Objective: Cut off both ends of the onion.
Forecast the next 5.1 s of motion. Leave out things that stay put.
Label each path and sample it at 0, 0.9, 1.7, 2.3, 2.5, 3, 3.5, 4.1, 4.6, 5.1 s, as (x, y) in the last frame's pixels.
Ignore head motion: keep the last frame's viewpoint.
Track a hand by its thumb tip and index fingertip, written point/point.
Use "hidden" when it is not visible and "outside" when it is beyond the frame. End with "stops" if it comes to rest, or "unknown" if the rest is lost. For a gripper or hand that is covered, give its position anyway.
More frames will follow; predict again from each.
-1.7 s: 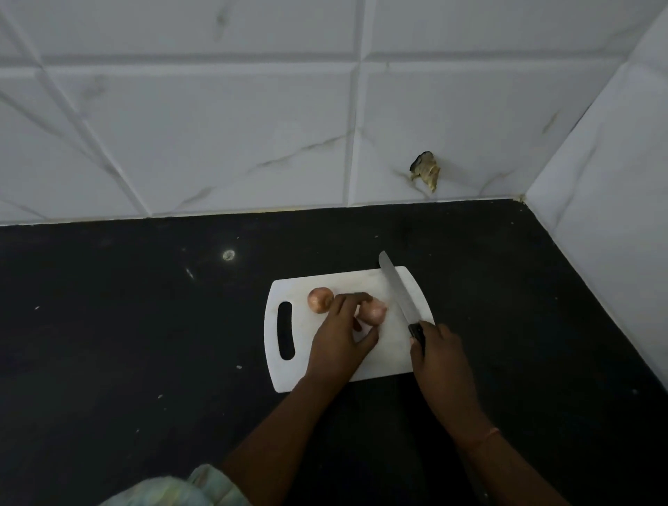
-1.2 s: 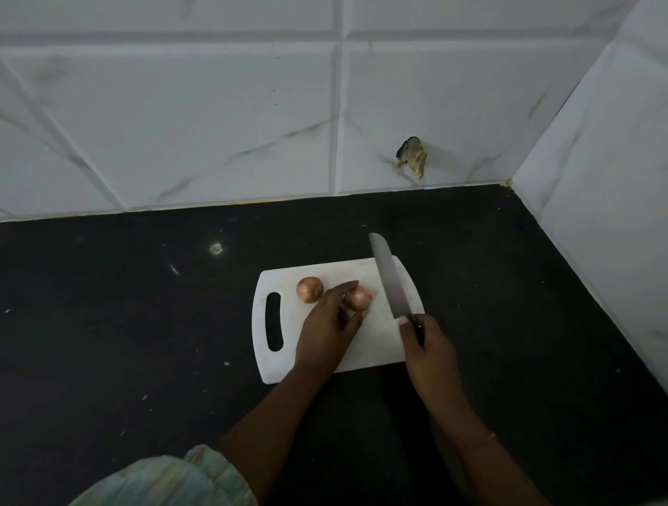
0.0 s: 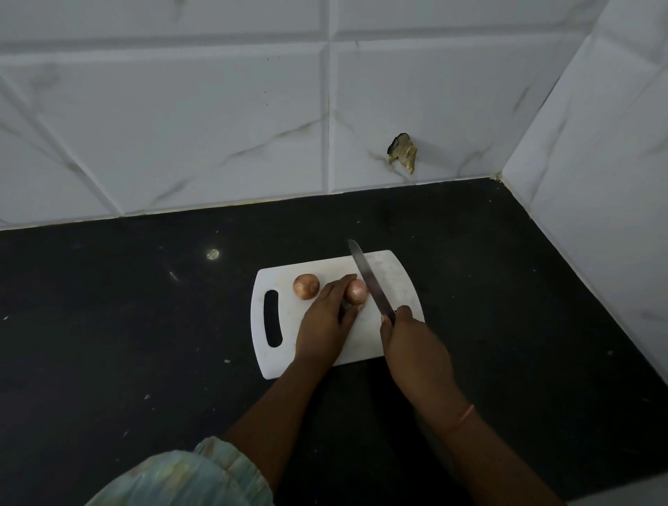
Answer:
small red onion: (355, 291) (351, 294) (351, 293) (347, 295) (351, 297) (358, 303) stops
black-handled kitchen knife: (382, 300) (377, 295) (366, 292) (372, 293) (415, 291) (454, 286) (388, 303) (379, 294) (380, 292) (385, 284)
small onion end scrap: hidden hidden hidden hidden (405, 290) (429, 286) stops
left hand: (358, 299)/(351, 274) (352, 307)/(349, 278) (354, 306)/(349, 281) (359, 309)/(341, 279) (363, 307)/(352, 281) (367, 313)/(355, 287) (367, 310)/(361, 291) (367, 312)/(364, 294) stops
right hand: (386, 313)/(393, 321) (379, 312)/(384, 329) (371, 307)/(379, 306) (373, 306)/(381, 312) (416, 306)/(423, 315) (447, 302)/(457, 312) (389, 316)/(398, 325) (385, 314)/(389, 307) (391, 323)/(394, 311) (387, 325)/(388, 300)

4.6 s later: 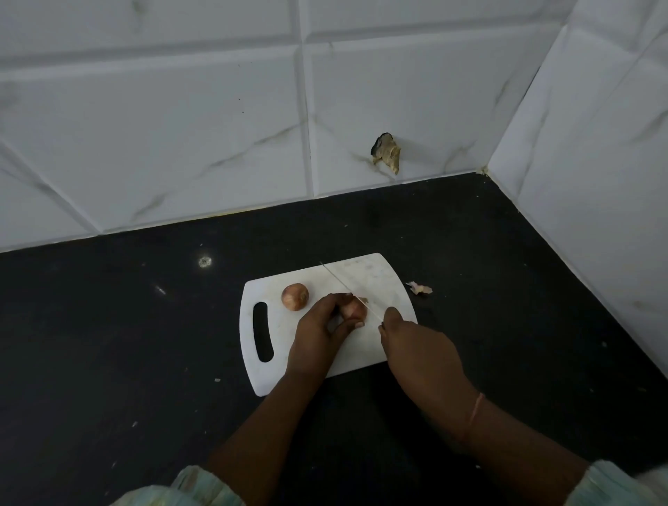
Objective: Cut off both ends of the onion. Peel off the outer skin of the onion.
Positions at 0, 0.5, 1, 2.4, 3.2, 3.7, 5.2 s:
small red onion: (353, 310) (353, 309) (354, 310) (350, 313) (383, 311) (399, 297) (389, 307)
black-handled kitchen knife: (365, 307) (365, 304) (360, 303) (407, 332) stops
left hand: (357, 320)/(353, 301) (358, 319)/(355, 306) (359, 319)/(356, 306) (364, 327)/(349, 297) (374, 302)/(388, 295) (390, 293)/(399, 278) (376, 284)/(392, 288)
right hand: (383, 330)/(386, 317) (379, 332)/(378, 306) (381, 321)/(380, 306) (361, 309)/(363, 297) (401, 300)/(393, 302) (423, 289)/(410, 287) (406, 294)/(403, 293)

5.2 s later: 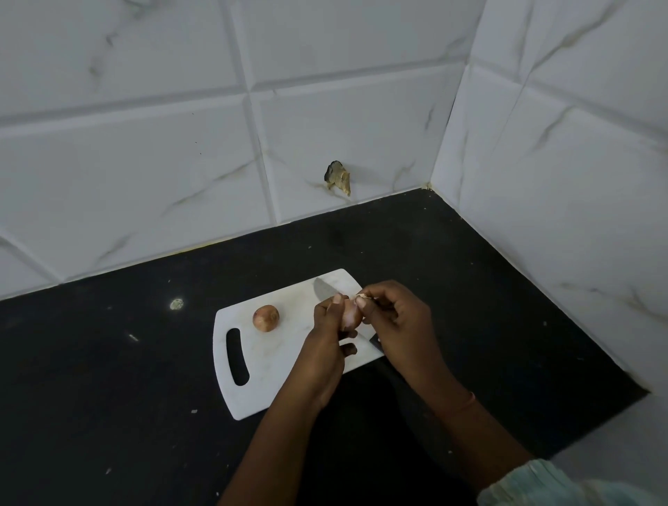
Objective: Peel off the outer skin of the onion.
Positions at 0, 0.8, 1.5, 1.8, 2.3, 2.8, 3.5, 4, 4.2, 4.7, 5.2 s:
small red onion: (350, 313) (344, 311) (351, 303) (352, 302) (349, 301) (345, 297) (343, 299) (349, 299) (349, 300) stops
left hand: (336, 293)/(352, 296) (330, 299)/(341, 303) (335, 288)/(345, 293) (341, 288)/(348, 291) (341, 287)/(344, 290) (349, 286)/(342, 286) (345, 289)/(339, 287) (342, 289)/(343, 286) (339, 288)/(341, 282) (347, 296)/(348, 285) (341, 291)/(349, 295)
right hand: (363, 299)/(360, 298) (398, 302)/(404, 304) (364, 301)/(360, 296) (363, 302)/(360, 295) (359, 301)/(357, 299) (357, 296)/(359, 300) (351, 299)/(360, 304) (366, 293)/(369, 296) (363, 292)/(364, 283) (371, 290)/(373, 290) (392, 296)/(389, 290)

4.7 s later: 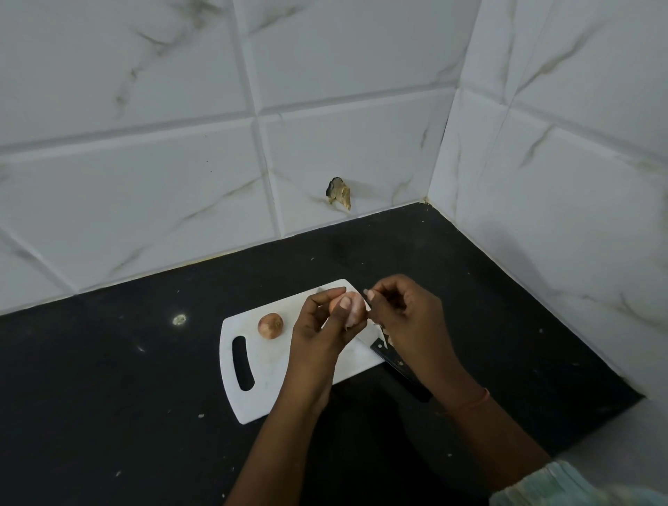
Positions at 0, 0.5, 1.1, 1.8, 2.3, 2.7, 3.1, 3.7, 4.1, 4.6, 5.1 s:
small red onion: (349, 309) (352, 308) (343, 317) (338, 302) (330, 297) (326, 307) (317, 316) (317, 307) (318, 312) (317, 311) (312, 311)
large piece of onion skin: hidden hidden hidden hidden (348, 287) (344, 285) (365, 280) (439, 331) stops
left hand: (348, 299)/(348, 290) (342, 295)/(350, 300) (335, 311)/(343, 303) (329, 287)/(345, 291) (316, 277)/(337, 290) (313, 296)/(334, 290) (313, 297)/(331, 293) (335, 315)/(318, 287) (337, 322)/(318, 292) stops
right hand: (370, 295)/(372, 295) (391, 301)/(388, 295) (359, 325)/(363, 313) (357, 299)/(354, 305) (355, 283)/(347, 288) (362, 285)/(355, 286) (381, 286)/(369, 285) (349, 296)/(350, 287) (336, 309)/(338, 299) (336, 308)/(336, 299) (333, 311)/(332, 304)

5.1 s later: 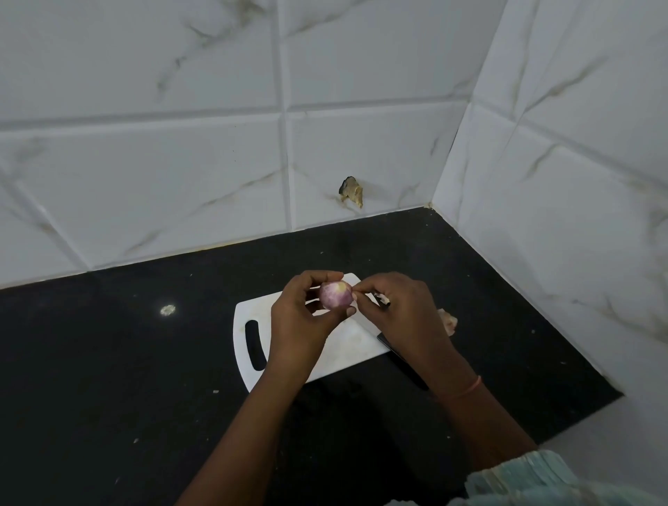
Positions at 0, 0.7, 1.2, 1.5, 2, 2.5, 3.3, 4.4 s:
left hand: (355, 307)/(341, 278) (350, 307)/(337, 277) (347, 295)/(336, 262) (350, 295)/(338, 263) (340, 289)/(338, 268) (323, 282)/(336, 282) (332, 288)/(333, 280) (331, 287)/(337, 283)
right hand: (355, 296)/(353, 290) (348, 297)/(354, 295) (368, 266)/(361, 266) (350, 284)/(354, 274) (367, 274)/(365, 272) (412, 305)/(403, 273) (357, 293)/(357, 278) (354, 296)/(353, 290)

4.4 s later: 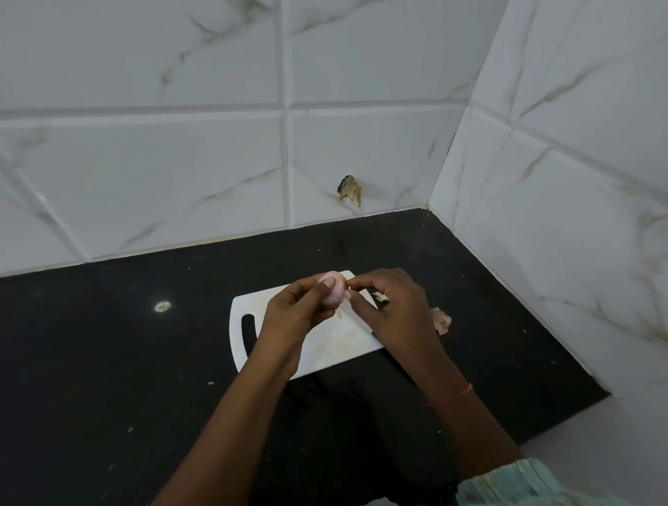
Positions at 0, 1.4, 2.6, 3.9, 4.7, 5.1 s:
small red onion: (332, 289) (328, 288) (323, 287) (321, 302) stops
left hand: (328, 280)/(334, 277) (324, 280)/(330, 273) (319, 282)/(322, 271) (316, 265)/(327, 303) stops
right hand: (350, 290)/(349, 284) (343, 285)/(346, 280) (343, 282)/(340, 284) (330, 300)/(333, 286) (337, 298)/(331, 287) (338, 295)/(339, 295)

